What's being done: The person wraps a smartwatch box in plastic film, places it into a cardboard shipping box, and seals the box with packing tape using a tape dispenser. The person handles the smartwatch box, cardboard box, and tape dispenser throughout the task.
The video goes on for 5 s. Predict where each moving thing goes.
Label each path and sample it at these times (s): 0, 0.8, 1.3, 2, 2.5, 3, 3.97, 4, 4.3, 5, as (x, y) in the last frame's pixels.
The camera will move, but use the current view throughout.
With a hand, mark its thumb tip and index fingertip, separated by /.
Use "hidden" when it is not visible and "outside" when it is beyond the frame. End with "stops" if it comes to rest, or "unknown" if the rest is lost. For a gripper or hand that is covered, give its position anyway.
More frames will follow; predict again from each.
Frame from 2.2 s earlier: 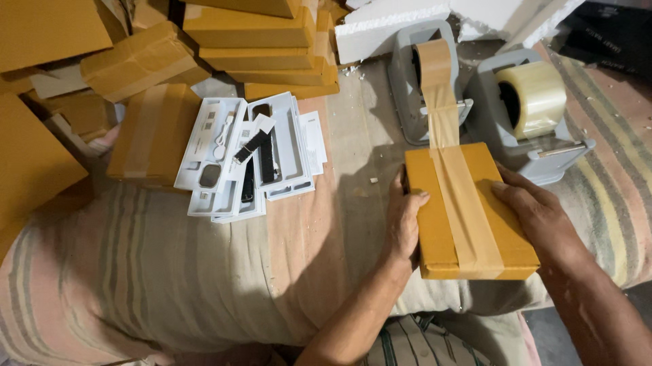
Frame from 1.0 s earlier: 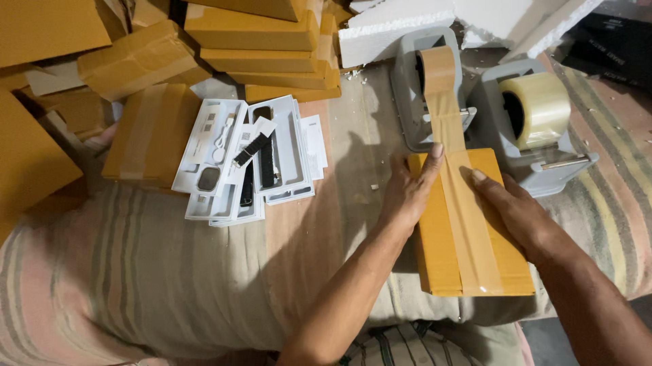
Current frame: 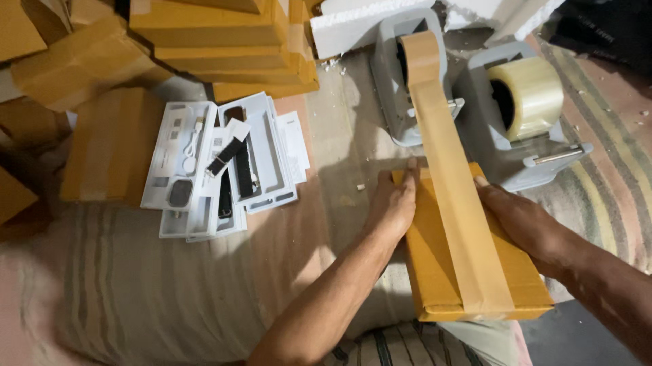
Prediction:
yellow-brown cardboard shipping box: (469, 242) (466, 231) (486, 239) (486, 241) (477, 236) (460, 224) (459, 228) (459, 228) (462, 227) (458, 173)
left hand: (412, 161)/(400, 173) (402, 155)/(406, 173) (408, 152)/(393, 161) (409, 157)/(418, 177) (411, 156)/(413, 172) (410, 172)/(417, 171) (407, 168)/(411, 170) (407, 169)/(411, 171) (408, 167)/(412, 171) (429, 159)/(401, 98)
right hand: (481, 187)/(461, 200) (496, 175)/(478, 186) (503, 171)/(483, 199) (508, 172)/(494, 194) (512, 176)/(503, 187) (409, 293)/(448, 210) (406, 273)/(439, 195) (409, 282)/(441, 205) (473, 336)/(466, 297) (498, 156)/(498, 128)

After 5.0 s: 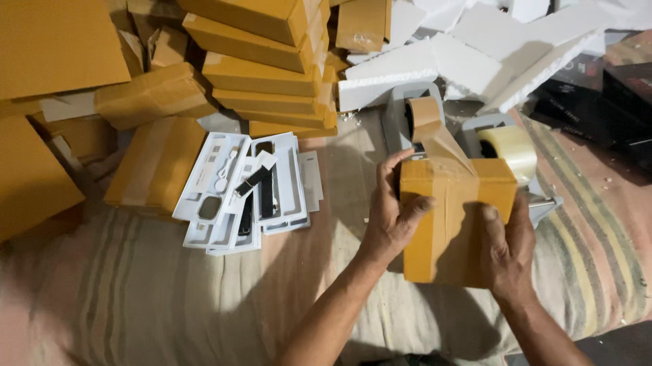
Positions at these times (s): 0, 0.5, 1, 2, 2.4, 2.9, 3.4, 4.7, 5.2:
yellow-brown cardboard shipping box: (455, 221) (457, 221) (456, 233) (464, 292) (470, 300) (478, 303) (475, 299) (465, 297) (457, 303)
left hand: (431, 204)/(409, 154) (450, 184)/(417, 182) (426, 180)/(421, 183) (437, 225)/(437, 231) (424, 215)/(431, 217) (441, 265)/(453, 270) (451, 288)/(453, 291) (413, 199)/(420, 208) (439, 172)/(435, 185)
right hand: (490, 210)/(491, 186) (471, 187)/(485, 174) (465, 203)/(476, 194) (467, 252)/(473, 249) (484, 249)/(481, 245) (505, 235)/(486, 243) (535, 237)/(509, 230) (480, 286)/(474, 268) (466, 292)/(474, 270)

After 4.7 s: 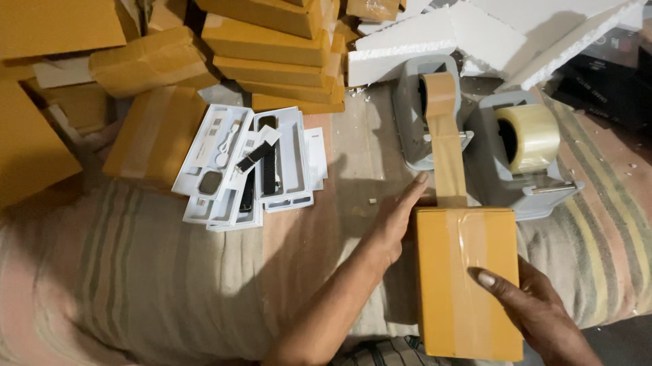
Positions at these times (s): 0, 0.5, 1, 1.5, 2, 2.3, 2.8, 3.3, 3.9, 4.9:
yellow-brown cardboard shipping box: (469, 282) (459, 288) (459, 294) (456, 293) (457, 294) (456, 291) (462, 278) (453, 238) (460, 248) (455, 276)
left hand: (421, 181)/(427, 191) (449, 154)/(444, 167) (455, 152)/(454, 165) (450, 153)/(455, 165) (456, 204)/(453, 205) (454, 183)/(452, 185) (459, 149)/(468, 153) (461, 153)/(471, 101) (464, 145)/(457, 128) (464, 150)/(462, 134)
right hand: (485, 271)/(479, 254) (470, 277)/(479, 255) (474, 286)/(476, 258) (471, 285)/(473, 262) (472, 285)/(472, 260) (469, 281)/(474, 261) (480, 276)/(482, 244) (471, 230)/(474, 210) (478, 251)/(487, 230) (471, 278)/(483, 255)

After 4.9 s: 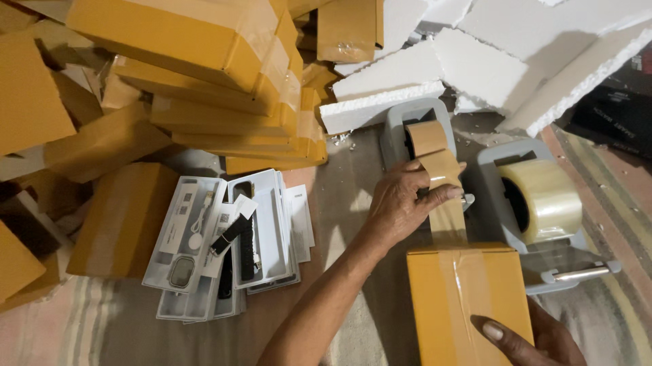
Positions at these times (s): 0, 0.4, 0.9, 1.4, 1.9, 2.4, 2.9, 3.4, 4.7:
yellow-brown cardboard shipping box: (471, 315) (467, 313) (461, 312) (462, 305) (445, 317) (458, 319) (447, 331) (443, 327) (447, 333)
left hand: (463, 191)/(460, 171) (460, 193)/(459, 170) (458, 196)/(446, 185) (458, 192)/(422, 199) (458, 194)/(426, 199) (456, 191)/(451, 179) (452, 196)/(419, 205) (443, 196)/(408, 206) (470, 185)/(436, 202)
right hand: (489, 321)/(500, 287) (483, 318)/(496, 286) (481, 317)/(509, 298) (459, 259)/(481, 221) (459, 292)/(497, 258) (464, 283)/(476, 262) (453, 296)/(456, 290) (472, 264)/(451, 268) (440, 258)/(447, 254)

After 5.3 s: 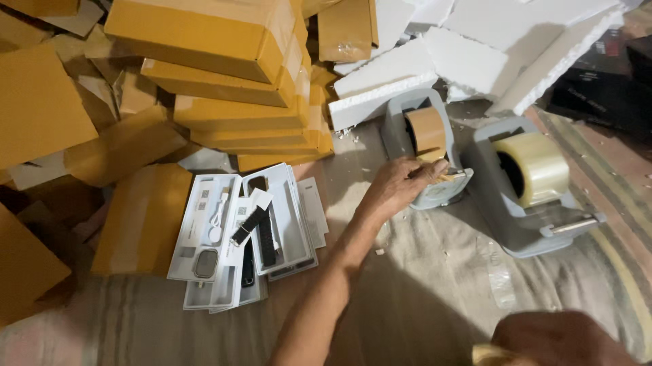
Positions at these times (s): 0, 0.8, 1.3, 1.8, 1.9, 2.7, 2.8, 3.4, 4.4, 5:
yellow-brown cardboard shipping box: (499, 357) hidden hidden (456, 330) (445, 295) (441, 293) (437, 281) (437, 280) (439, 280) (462, 286)
brown packing tape roll: (425, 129) (424, 128) (423, 144) stops
left hand: (443, 166)/(438, 171) (427, 180)/(422, 192) (428, 224)/(437, 217) (461, 360)/(435, 279) (440, 321)/(437, 287) (423, 318)/(425, 307) (416, 308)/(423, 295) (412, 304)/(418, 295) (404, 299)/(416, 284) (429, 308)/(418, 273)
right hand: (495, 343)/(500, 342) outside/(465, 356) outside (481, 342)/(477, 298) (479, 338)/(473, 304) outside/(456, 341) (459, 350)/(448, 323) (465, 312)/(504, 236) (487, 360)/(537, 297) (398, 333)/(436, 279)

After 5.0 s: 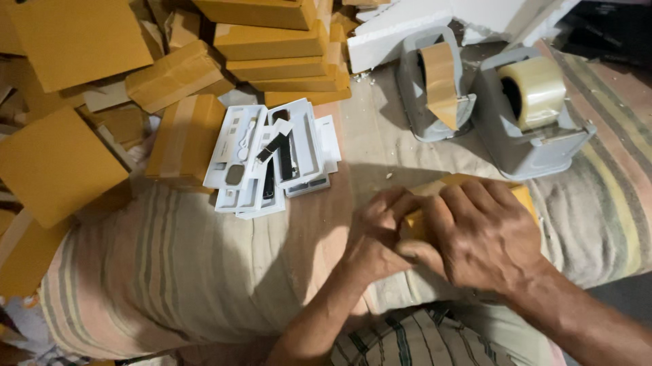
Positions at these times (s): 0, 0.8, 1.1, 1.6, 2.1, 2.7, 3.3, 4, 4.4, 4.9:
yellow-brown cardboard shipping box: (464, 211) (416, 194) (425, 195) (415, 229) (415, 227) (419, 197) (423, 207) stops
left hand: (433, 239)/(425, 205) (447, 248)/(409, 191) (412, 248)/(390, 167) (450, 295)/(381, 221) (436, 296)/(369, 240) (426, 223)/(392, 187) (411, 143)/(417, 148) (452, 118)/(459, 114) (473, 119)/(476, 119) (467, 123)/(469, 125)
right hand: (400, 248)/(439, 204) (511, 187)/(494, 172) (485, 229)/(493, 199) (399, 178)/(415, 141) (407, 305)/(405, 248) (516, 211)/(506, 205) (467, 137)/(461, 150) (503, 116)/(494, 127) (491, 118)/(480, 131) (479, 124)/(475, 136)

